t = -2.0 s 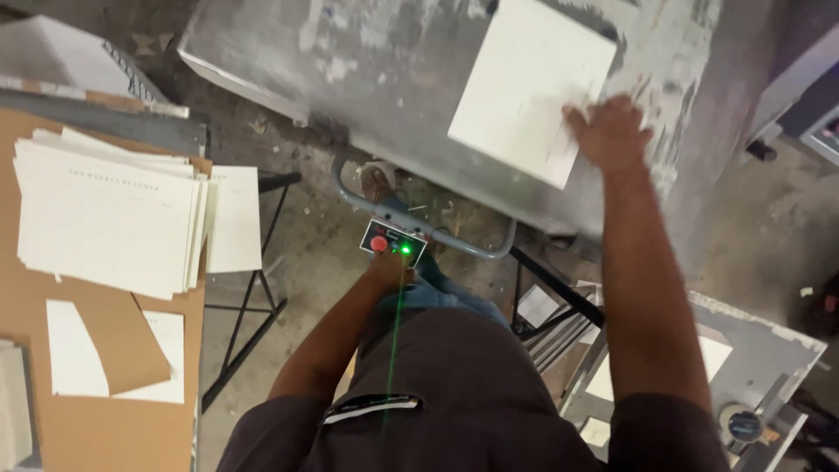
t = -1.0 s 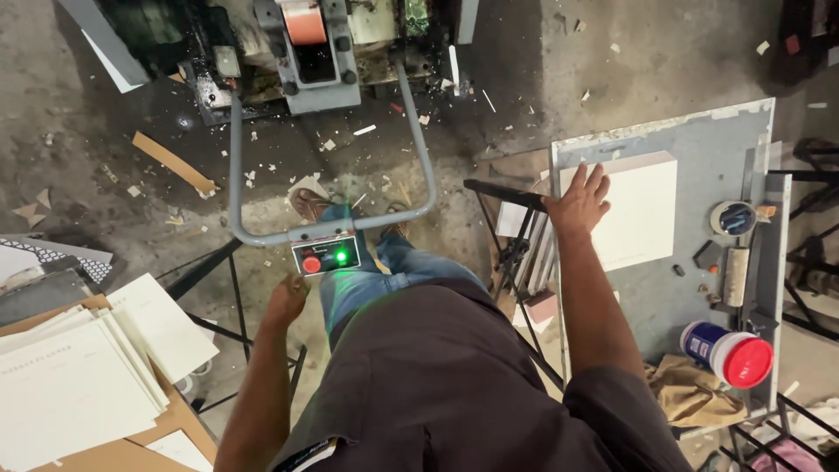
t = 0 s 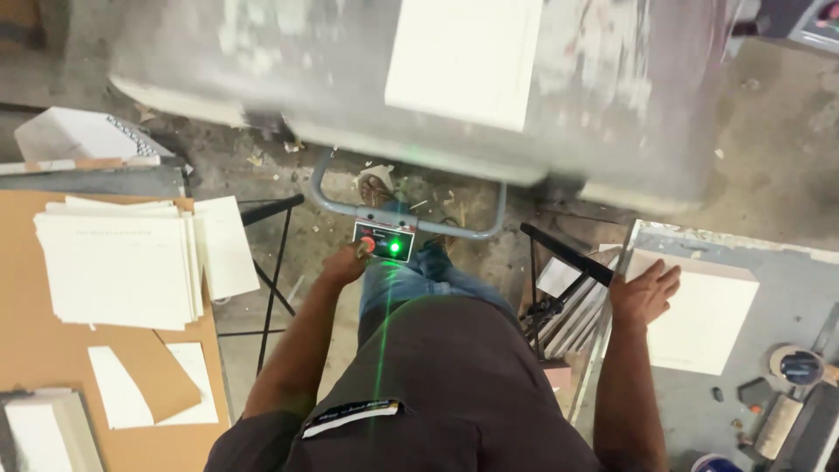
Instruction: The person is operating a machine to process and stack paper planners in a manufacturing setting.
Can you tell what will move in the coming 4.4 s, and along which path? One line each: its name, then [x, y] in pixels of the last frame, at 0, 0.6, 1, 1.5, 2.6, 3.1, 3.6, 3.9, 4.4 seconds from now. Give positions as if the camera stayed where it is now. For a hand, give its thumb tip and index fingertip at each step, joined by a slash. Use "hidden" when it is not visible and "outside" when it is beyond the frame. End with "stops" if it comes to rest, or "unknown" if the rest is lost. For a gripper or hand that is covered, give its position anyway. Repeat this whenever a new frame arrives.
cream weekly planner sheet: [465, 50] [465, 50] [465, 50] [419, 99] [395, 176] [151, 202] [122, 277] [119, 276] [125, 266]
left hand: [368, 255]/[368, 247] [390, 232]/[392, 228] [389, 178]/[372, 154] [383, 173]/[375, 155] [376, 205]/[380, 197] [180, 272]/[168, 272] [181, 320]/[173, 314] [162, 322]/[153, 315] [187, 336]/[168, 336]
right hand: [617, 272]/[663, 260] [630, 272]/[677, 258] [516, 190]/[524, 179] [505, 169]/[496, 175] [480, 233]/[481, 220] [470, 222]/[471, 211] [460, 232]/[462, 221] [462, 235]/[464, 223] [508, 236]/[510, 229]

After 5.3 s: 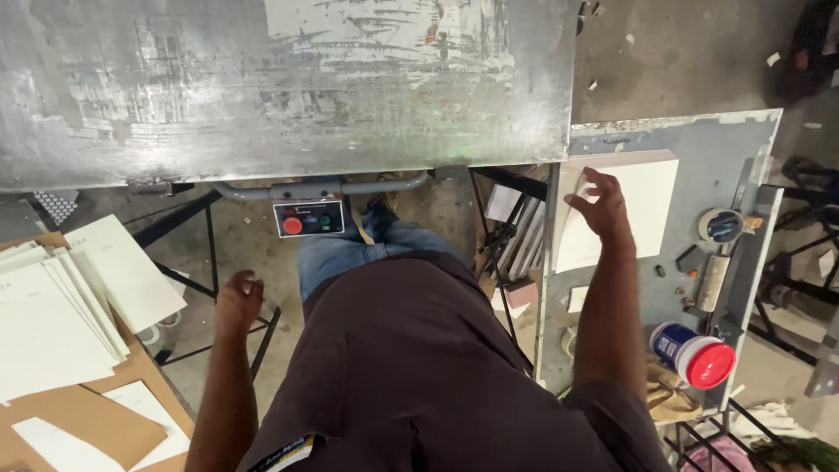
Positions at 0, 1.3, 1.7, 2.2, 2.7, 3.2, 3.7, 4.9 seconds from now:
cream weekly planner sheet: [619, 214] [474, 58] [299, 120] [332, 115] [337, 96] [339, 117] [325, 72] [314, 41]
left hand: [256, 281]/[247, 272] [344, 173]/[356, 170] [328, 176]/[345, 180] [331, 200]/[333, 217] [245, 76]/[243, 57] [258, 121]/[255, 101] [219, 79]/[210, 46] [276, 132]/[264, 105]
right hand: [566, 199]/[589, 170] [449, 171]/[446, 171] [341, 212]/[348, 192] [401, 152]/[408, 122] [423, 118]/[425, 97] [423, 127]/[430, 91] [452, 105]/[451, 84] [399, 109]/[407, 86]

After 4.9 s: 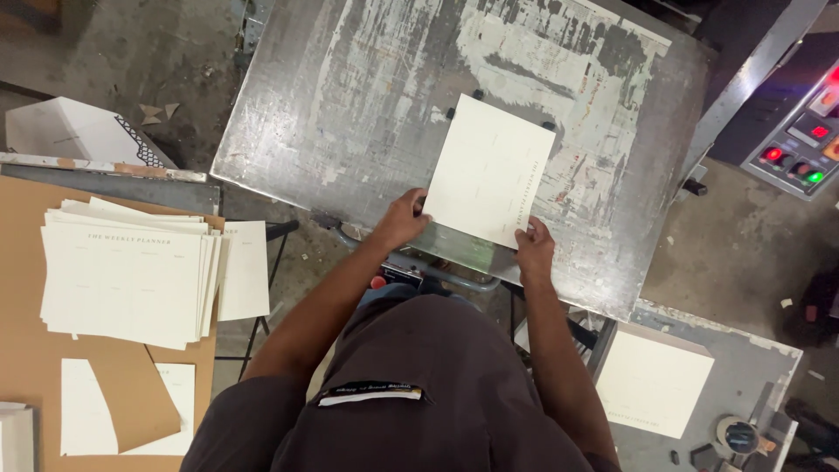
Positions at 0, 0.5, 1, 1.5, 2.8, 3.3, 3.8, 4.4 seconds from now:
left hand: [428, 214]/[426, 193] [426, 219]/[423, 194] [406, 250]/[409, 234] [407, 294]/[407, 283] [416, 286]/[410, 280] [412, 318]/[398, 302] [360, 316]/[356, 302] [358, 260]/[366, 249]
right hand: [517, 232]/[527, 219] [515, 227]/[525, 211] [520, 218]/[536, 202] [510, 206]/[530, 193] unknown

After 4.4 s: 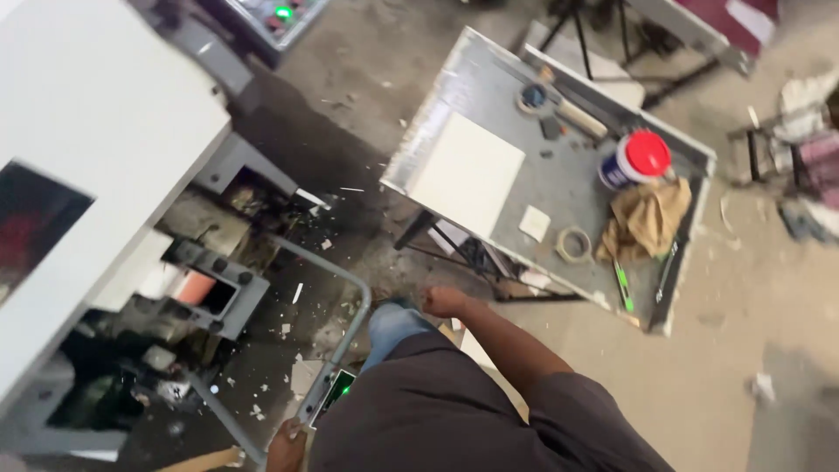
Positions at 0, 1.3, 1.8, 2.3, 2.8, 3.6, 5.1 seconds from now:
cream weekly planner sheet: hidden [202, 316] [202, 316] [204, 311] [210, 308] [195, 377] outside
left hand: [305, 426]/[299, 413] [274, 404]/[277, 396] [227, 381]/[216, 378] [217, 363]/[233, 380] [221, 360]/[222, 367] [224, 444]/[227, 435] outside
right hand: [424, 308]/[423, 298] [387, 284]/[384, 280] [294, 291]/[290, 272] [278, 283]/[286, 283] [280, 282]/[285, 283] [294, 294]/[300, 296] [299, 319]/[291, 310]

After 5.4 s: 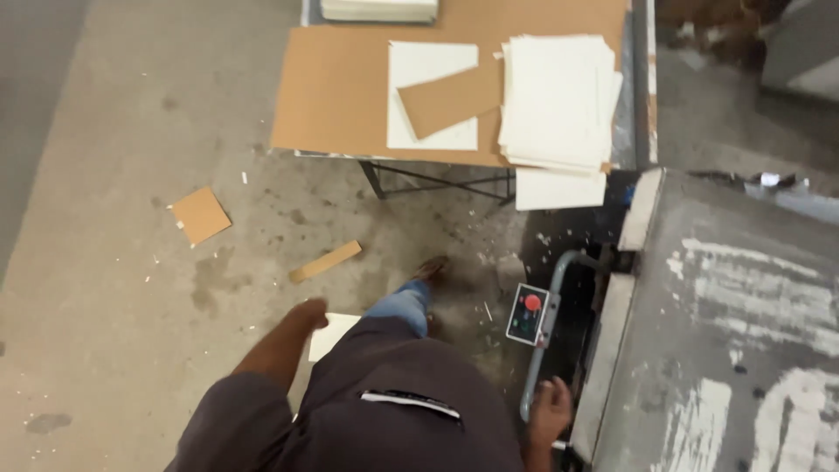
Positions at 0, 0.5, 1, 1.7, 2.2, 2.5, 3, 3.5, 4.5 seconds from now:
left hand: [331, 311]/[325, 305] [281, 271]/[280, 257] [146, 195]/[150, 193] [44, 91]/[53, 101] outside outside outside outside outside
right hand: [549, 382]/[556, 377] [429, 260]/[436, 252] [239, 149]/[248, 143] outside unknown

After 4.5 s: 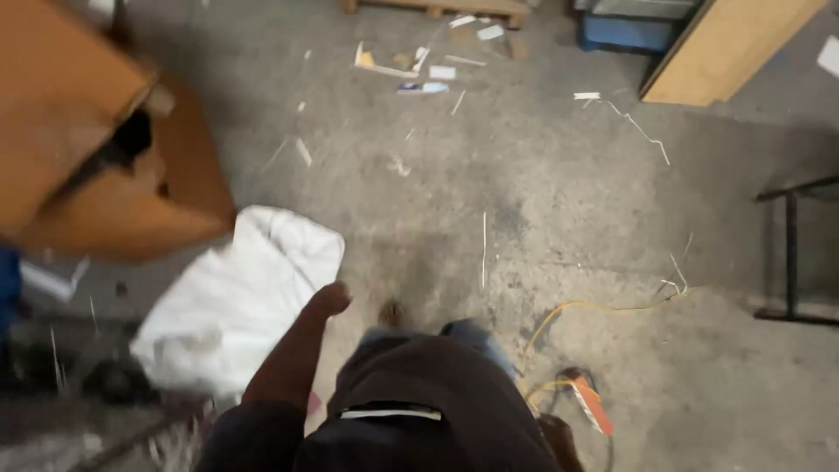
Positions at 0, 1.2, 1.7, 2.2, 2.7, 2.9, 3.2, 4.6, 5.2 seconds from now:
bundle of cream planner sheets: hidden outside outside outside outside outside outside [570, 66] [638, 179]
left hand: [350, 301]/[346, 298] outside outside outside outside outside outside [584, 46]/[560, 50] [641, 170]/[643, 194]
right hand: [530, 422]/[530, 419] outside outside outside outside outside outside [700, 40]/[702, 48] outside

